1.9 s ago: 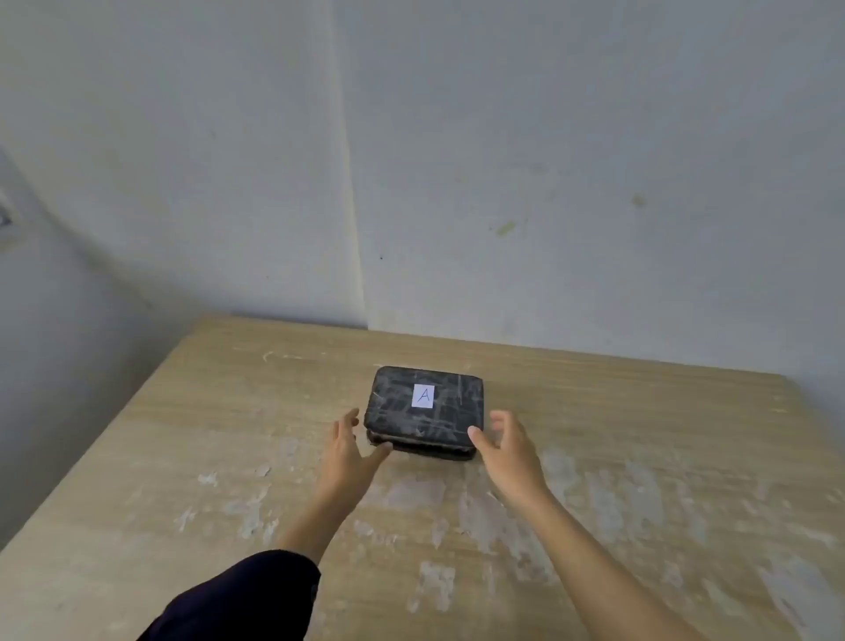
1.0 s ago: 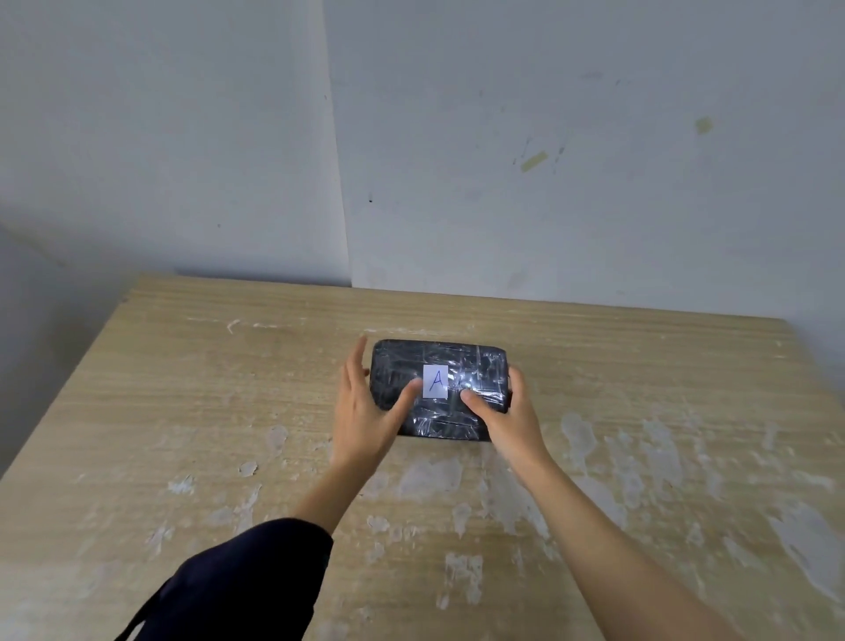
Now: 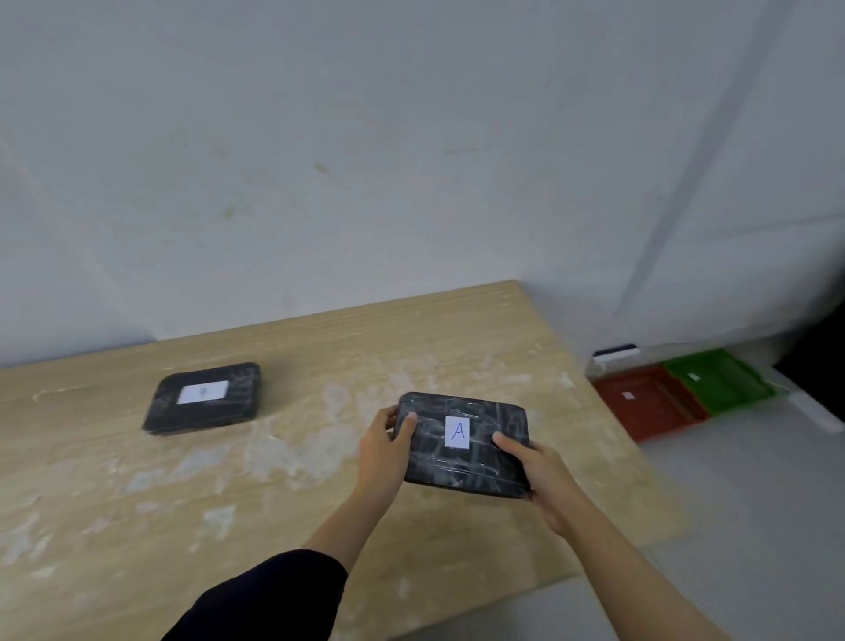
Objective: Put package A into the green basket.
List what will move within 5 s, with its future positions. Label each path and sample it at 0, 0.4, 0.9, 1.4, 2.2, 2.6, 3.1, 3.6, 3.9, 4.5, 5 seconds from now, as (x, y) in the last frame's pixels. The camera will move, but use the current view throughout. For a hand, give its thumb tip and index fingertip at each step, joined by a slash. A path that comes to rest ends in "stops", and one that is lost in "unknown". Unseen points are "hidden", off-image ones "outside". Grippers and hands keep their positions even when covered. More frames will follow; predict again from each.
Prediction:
black wrapped package labeled A: (462, 443) (665, 444) outside outside outside outside (779, 389) (759, 405) (750, 407) (758, 402) (782, 402)
left hand: (411, 411)/(404, 407) (602, 406)/(590, 403) (813, 362)/(793, 365) outside outside (808, 342)/(796, 344) (747, 387)/(733, 387) (728, 399)/(712, 388) stops
right hand: (490, 440)/(490, 443) (693, 437)/(682, 441) outside outside outside outside/(841, 347) (774, 386)/(768, 388) (758, 400)/(755, 400) (748, 402)/(752, 394) (733, 418)/(722, 397) (753, 416)/(757, 395)

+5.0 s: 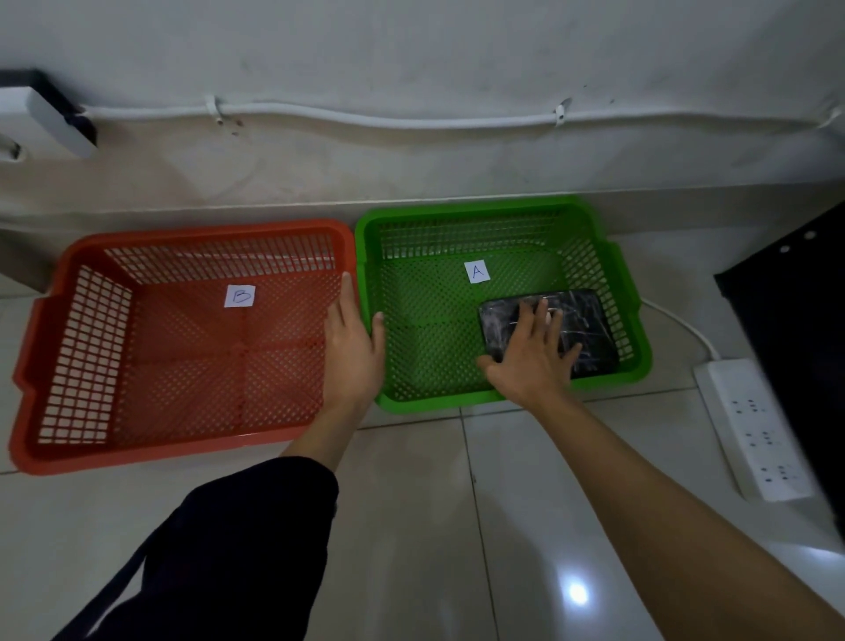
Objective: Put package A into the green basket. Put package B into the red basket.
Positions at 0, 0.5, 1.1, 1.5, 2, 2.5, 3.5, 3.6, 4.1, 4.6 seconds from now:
right hand: (478, 358)/(526, 301) (479, 328)/(491, 305) unknown

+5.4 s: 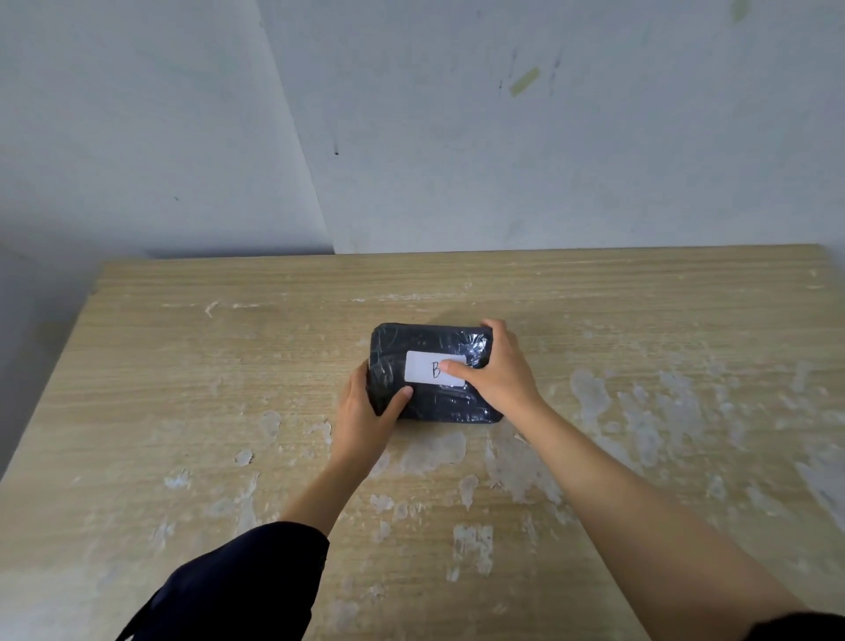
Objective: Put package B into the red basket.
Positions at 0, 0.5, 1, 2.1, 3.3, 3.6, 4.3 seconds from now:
black wrapped package labeled B: (434, 373) (533, 400) outside outside (812, 397) (794, 395) (776, 399)
left hand: (409, 385)/(373, 357) (499, 397)/(490, 386) outside outside (830, 401)/(821, 403) (805, 400)/(801, 387) (800, 397)/(787, 383)
right hand: (439, 361)/(480, 317) (569, 400)/(602, 379) outside outside outside outside (818, 401)/(829, 383)

